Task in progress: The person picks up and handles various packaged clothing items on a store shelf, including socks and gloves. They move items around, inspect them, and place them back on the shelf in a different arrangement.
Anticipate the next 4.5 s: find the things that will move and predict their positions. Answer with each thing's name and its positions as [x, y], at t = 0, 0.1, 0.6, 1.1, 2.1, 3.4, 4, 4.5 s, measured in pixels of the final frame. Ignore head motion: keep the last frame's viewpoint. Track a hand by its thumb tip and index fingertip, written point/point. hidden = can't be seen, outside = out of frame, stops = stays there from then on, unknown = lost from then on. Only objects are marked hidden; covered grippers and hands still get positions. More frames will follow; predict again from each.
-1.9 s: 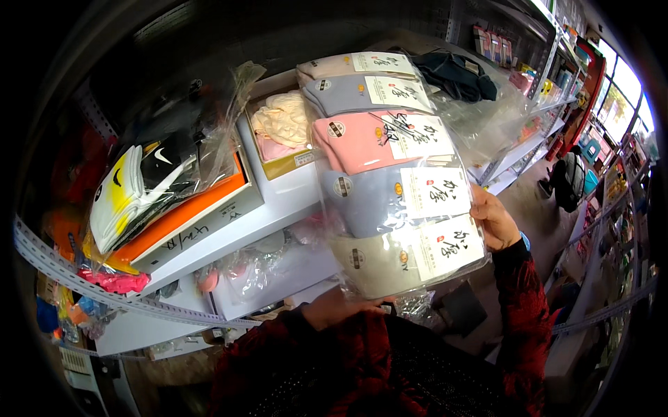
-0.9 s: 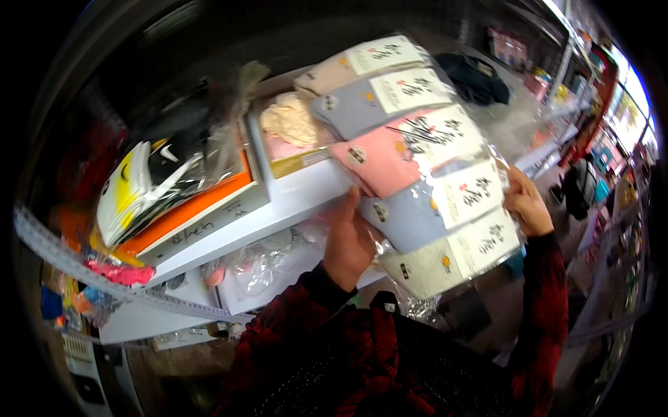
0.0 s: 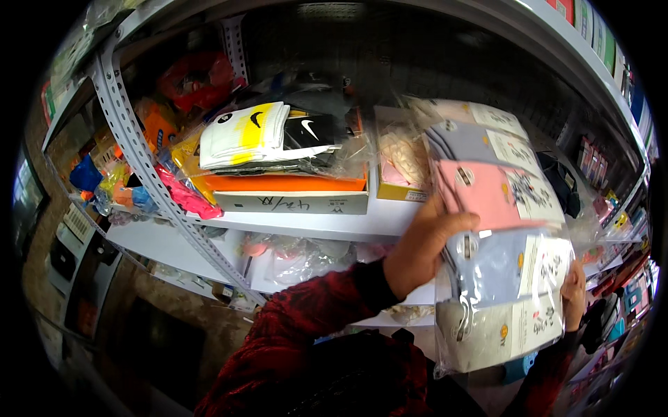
plastic pack of pastel socks: [496, 219] [488, 212] [433, 145] [304, 118] [290, 97] [264, 100] stops
shallow yellow cardboard box: [402, 162] [402, 162] [402, 162] [402, 162] [402, 162] [402, 162] [441, 164] [445, 166]
left hand: [475, 244]/[485, 202] [448, 223]/[463, 192] [386, 55]/[390, 67] [249, 62]/[256, 69] [251, 144]/[257, 99] [266, 218]/[258, 187] [422, 214]/[428, 205] [425, 194]/[434, 181]
right hand: [564, 287]/[567, 255] [559, 267]/[554, 231] [504, 178]/[481, 151] [382, 115]/[371, 115] [360, 127]/[368, 98] [358, 233]/[371, 185] [520, 230]/[524, 210] [514, 199]/[514, 181]

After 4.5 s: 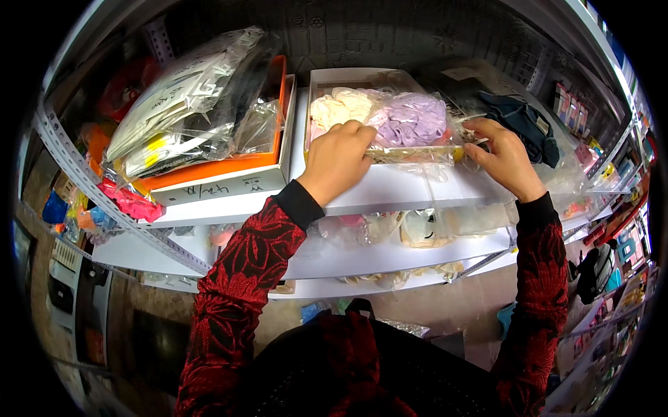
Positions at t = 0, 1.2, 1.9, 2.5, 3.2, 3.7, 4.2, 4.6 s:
shallow yellow cardboard box: [381, 120] [385, 158] stops
bunch of cream and pink garments: [339, 112] [360, 153] [354, 142] [357, 151] [367, 131] [372, 154] [365, 124] [363, 102]
lilac garment in clear plastic bag: [410, 120] [449, 127] [434, 133] [437, 127] [454, 117] [455, 115] [472, 88] [400, 78]
left hand: [363, 155]/[370, 138] [352, 106]/[349, 96] [361, 89]/[357, 91] [362, 123]/[359, 118] [373, 87]/[379, 89] [357, 162]/[374, 140] [360, 106]/[366, 94] [365, 44]/[383, 49]
right hand: [471, 148]/[470, 127] [465, 122]/[454, 112] [458, 131]/[445, 112] [452, 125]/[448, 110] [466, 119]/[463, 107] [468, 121]/[465, 106] [489, 94]/[482, 78] [414, 71]/[411, 35]

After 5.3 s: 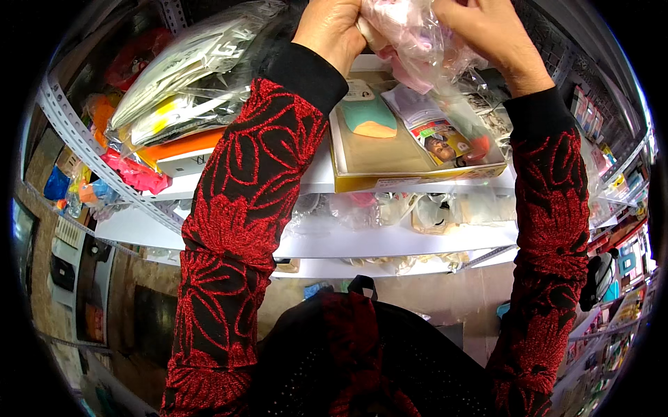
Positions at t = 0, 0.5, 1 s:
bunch of cream and pink garments: [402, 60] [405, 26] [369, 83]
lilac garment in clear plastic bag: [417, 26] [455, 9] [410, 4]
right hand: [438, 4]/outside [430, 122]/[445, 92] [438, 134]/[446, 117]

